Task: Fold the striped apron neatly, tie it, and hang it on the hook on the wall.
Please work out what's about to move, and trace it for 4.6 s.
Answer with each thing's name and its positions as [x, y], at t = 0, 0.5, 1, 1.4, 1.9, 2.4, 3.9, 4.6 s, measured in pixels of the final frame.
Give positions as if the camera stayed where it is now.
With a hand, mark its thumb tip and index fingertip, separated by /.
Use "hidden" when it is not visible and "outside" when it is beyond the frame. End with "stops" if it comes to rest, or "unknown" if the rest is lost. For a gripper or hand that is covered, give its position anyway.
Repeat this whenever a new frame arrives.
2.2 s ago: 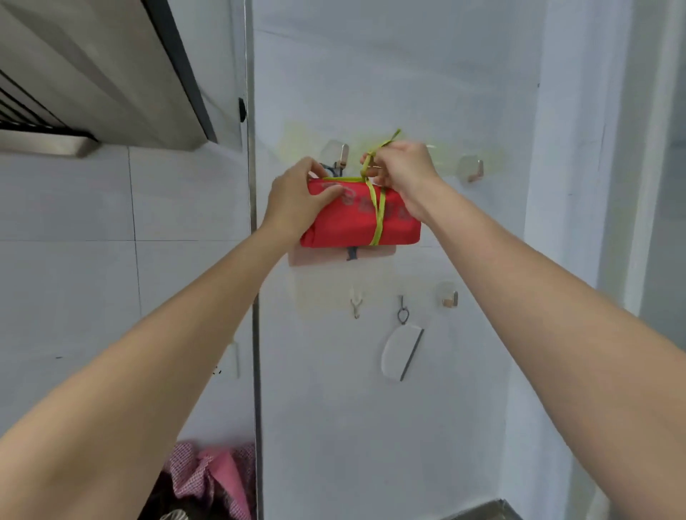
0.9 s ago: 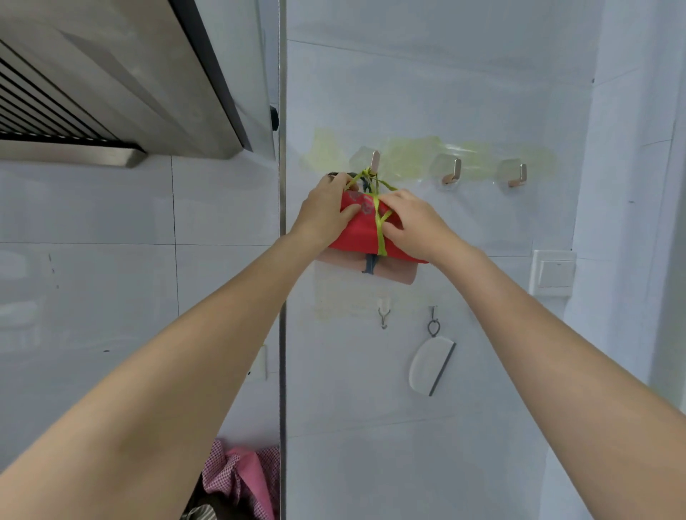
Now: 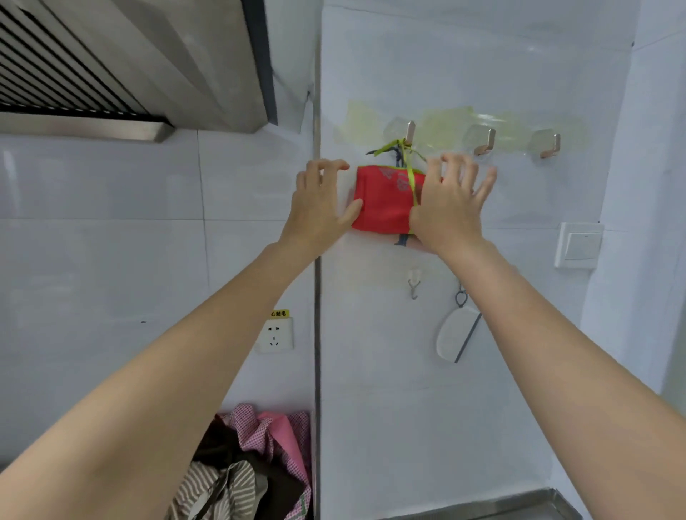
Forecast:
red apron bundle with green ties: [399, 202] [338, 211] stops
brown and white striped apron: [220, 492] [220, 492] [231, 514] outside [223, 413] [215, 428] [147, 519] [167, 462]
left hand: [358, 198]/[344, 164] [137, 396]/[151, 369] outside outside [3, 457]/[6, 411] outside outside outside
right hand: [430, 204]/[433, 161] [130, 407]/[138, 395] outside outside/[111, 510] [74, 354]/[55, 340] [106, 279]/[116, 270] [10, 432]/[59, 436] [94, 392]/[106, 379]

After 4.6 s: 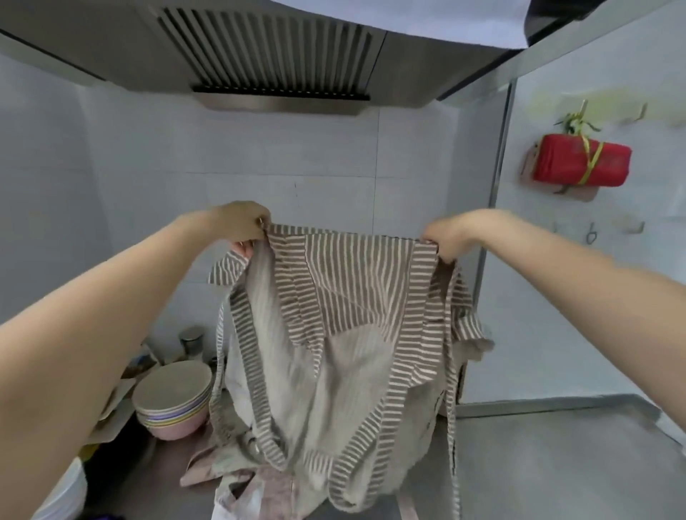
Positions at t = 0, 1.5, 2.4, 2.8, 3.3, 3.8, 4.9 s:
brown and white striped apron: [343, 354] [356, 375] [383, 403] [353, 468] [351, 474] [355, 486] [357, 466]
left hand: [255, 231]/[263, 236] [283, 287]/[270, 283] [310, 462]/[315, 463] outside outside outside [262, 469]/[252, 470]
right hand: [442, 260]/[432, 258] [440, 263]/[447, 258] [318, 314]/[311, 315] [312, 413]/[306, 417] outside outside [339, 451]/[337, 435]

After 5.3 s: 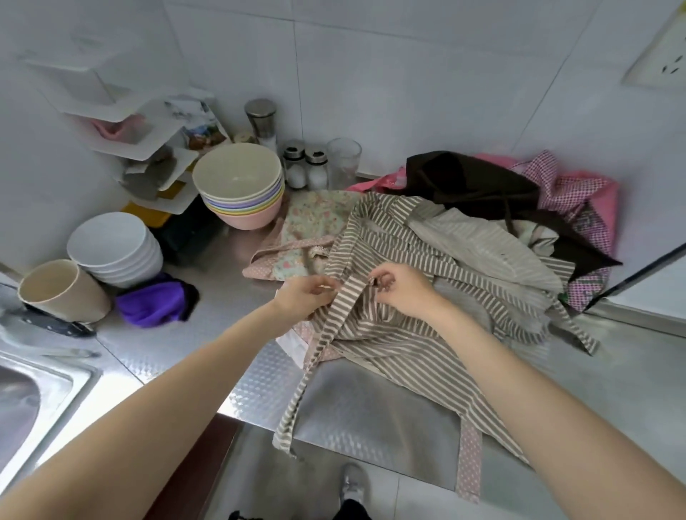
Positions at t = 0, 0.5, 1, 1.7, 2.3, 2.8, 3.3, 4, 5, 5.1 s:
brown and white striped apron: [423, 332] [419, 313] [432, 305] [428, 300] [423, 304] [417, 313] [413, 345] [415, 343] stops
left hand: [333, 295]/[342, 293] [338, 312]/[341, 323] [341, 293]/[360, 268] [333, 322]/[334, 304] [318, 346]/[325, 345] [258, 243]/[282, 251] [314, 314]/[311, 319] [282, 337]/[282, 322] [380, 242]/[384, 235] [396, 227]/[394, 203]
right hand: [373, 295]/[366, 280] [362, 239]/[364, 247] [364, 267]/[362, 269] [352, 285]/[321, 264] [327, 297]/[327, 279] [322, 324]/[320, 303] [373, 296]/[358, 297] [504, 407]/[525, 399] [474, 292]/[470, 299] [481, 269]/[490, 264]

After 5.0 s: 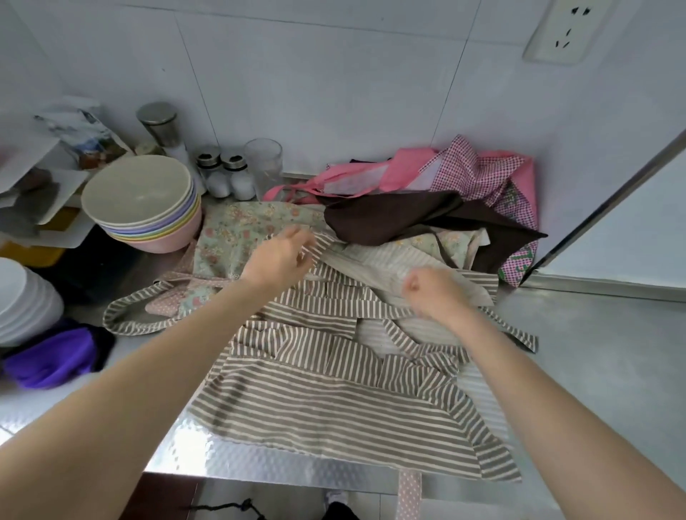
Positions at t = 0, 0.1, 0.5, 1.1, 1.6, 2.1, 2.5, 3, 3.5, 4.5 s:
brown and white striped apron: [359, 348] [361, 346] [359, 344] [359, 370] [363, 373] [358, 370] [355, 356] [344, 352] [352, 361] [342, 357]
left hand: [308, 250]/[312, 242] [323, 231]/[318, 206] [299, 220]/[298, 229] [233, 295]/[231, 277] [240, 312]/[253, 317] [296, 288]/[293, 289] [301, 263]/[303, 264] [274, 294]/[268, 292] [260, 288]/[262, 267] [271, 269]/[268, 269]
right hand: [411, 288]/[409, 295] [416, 262]/[425, 255] [444, 240]/[444, 231] [411, 343]/[407, 337] [365, 359]/[381, 347] [330, 282]/[332, 294] [284, 307]/[272, 247] [318, 251]/[301, 239] [268, 264]/[270, 246] [258, 266]/[256, 265]

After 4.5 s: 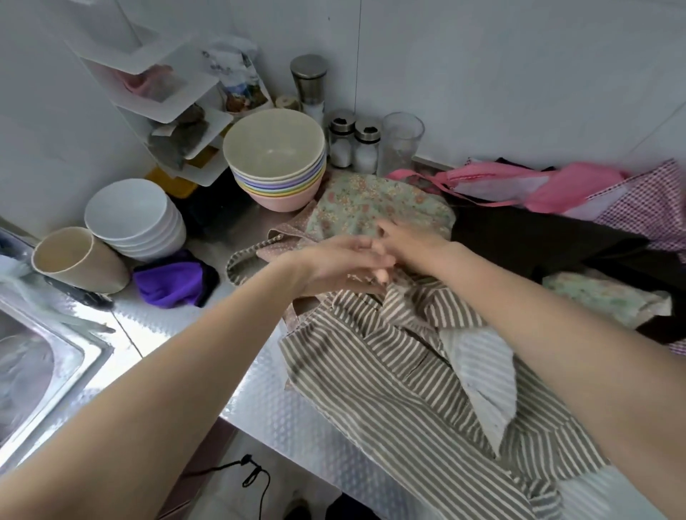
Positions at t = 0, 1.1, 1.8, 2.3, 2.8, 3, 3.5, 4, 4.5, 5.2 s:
brown and white striped apron: [439, 391] [444, 392] [447, 392] [452, 390] [454, 381] [453, 378] [450, 373] [446, 386] [446, 398] [438, 386]
left hand: [391, 269]/[389, 269] [393, 240]/[406, 242] [409, 241]/[422, 258] [401, 283]/[392, 257] [460, 247]/[467, 245] [460, 242]/[462, 247] [441, 232]/[451, 236] [434, 230]/[441, 234] [436, 260]/[427, 273] [441, 168]/[403, 127]
right hand: [368, 255]/[365, 253] [453, 293]/[455, 293] [457, 271]/[456, 220] [422, 260]/[459, 214] [449, 232]/[439, 216] [456, 223]/[439, 224] [482, 216]/[470, 214] [421, 312]/[432, 297] [466, 333]/[480, 310] [445, 329]/[465, 316]

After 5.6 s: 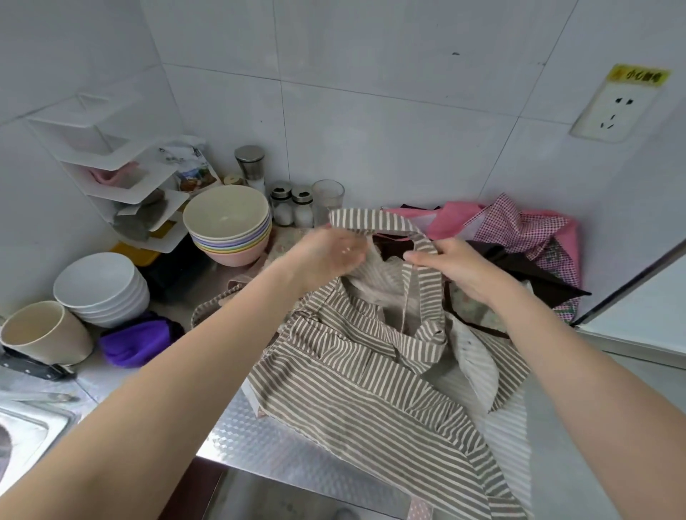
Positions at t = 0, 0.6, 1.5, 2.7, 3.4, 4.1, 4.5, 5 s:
brown and white striped apron: [386, 370] [388, 379] [380, 356] [395, 384] [377, 385] [374, 389] [376, 388] [386, 383]
left hand: [358, 241]/[358, 237] [349, 319]/[347, 314] [358, 251]/[358, 221] [335, 306]/[315, 310] [300, 338]/[289, 337] [272, 378]/[268, 375] [280, 310]/[275, 329] [280, 312]/[278, 322]
right hand: [399, 256]/[403, 262] [432, 176]/[431, 175] [399, 301]/[426, 301] [406, 363]/[397, 368] [324, 295]/[308, 293] [318, 284]/[305, 281] [317, 284]/[308, 281] [316, 360]/[302, 315]

